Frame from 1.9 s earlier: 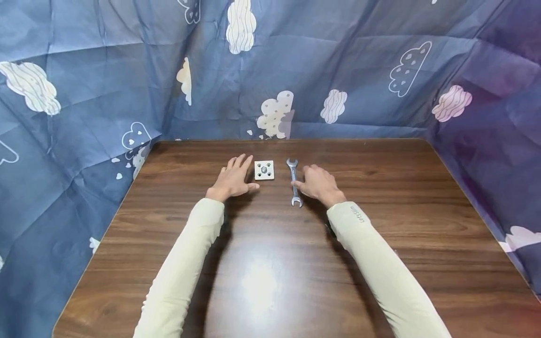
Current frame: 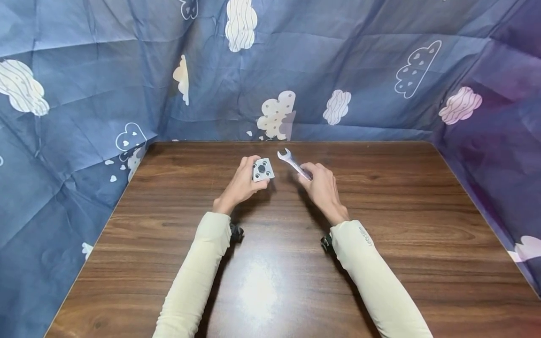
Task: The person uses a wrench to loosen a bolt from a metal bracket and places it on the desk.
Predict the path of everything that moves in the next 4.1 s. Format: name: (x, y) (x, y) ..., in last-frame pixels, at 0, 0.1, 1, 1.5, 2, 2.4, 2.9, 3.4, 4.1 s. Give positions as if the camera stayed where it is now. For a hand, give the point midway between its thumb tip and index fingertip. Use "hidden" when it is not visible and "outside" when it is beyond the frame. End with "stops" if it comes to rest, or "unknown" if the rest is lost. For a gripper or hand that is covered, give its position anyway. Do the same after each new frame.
silver open-end wrench: (299, 170) (298, 169) (291, 177) (288, 178) (287, 179) (286, 180) (293, 181) (287, 179) (292, 179)
left hand: (272, 170) (272, 169) (277, 164) (275, 165) (275, 164) (278, 169) (282, 177) (274, 162) (280, 170)
right hand: (307, 172) (307, 172) (295, 177) (292, 178) (290, 179) (291, 181) (296, 182) (290, 176) (294, 179)

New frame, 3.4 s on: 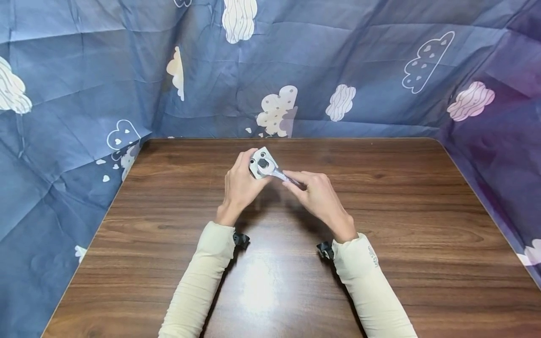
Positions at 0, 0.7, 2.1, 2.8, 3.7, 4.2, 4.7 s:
square metal bracket: (263, 163) (267, 170) (261, 168) (265, 171) (276, 176) stops
silver open-end wrench: (289, 180) (294, 180) (325, 185) (324, 189) (321, 170) stops
dark hex bolt: (263, 162) (267, 170) (262, 168) (266, 171) (281, 175) stops
left hand: (275, 162) (282, 171) (276, 168) (280, 170) (290, 176) stops
right hand: (292, 178) (297, 180) (332, 187) (329, 187) (288, 177) stops

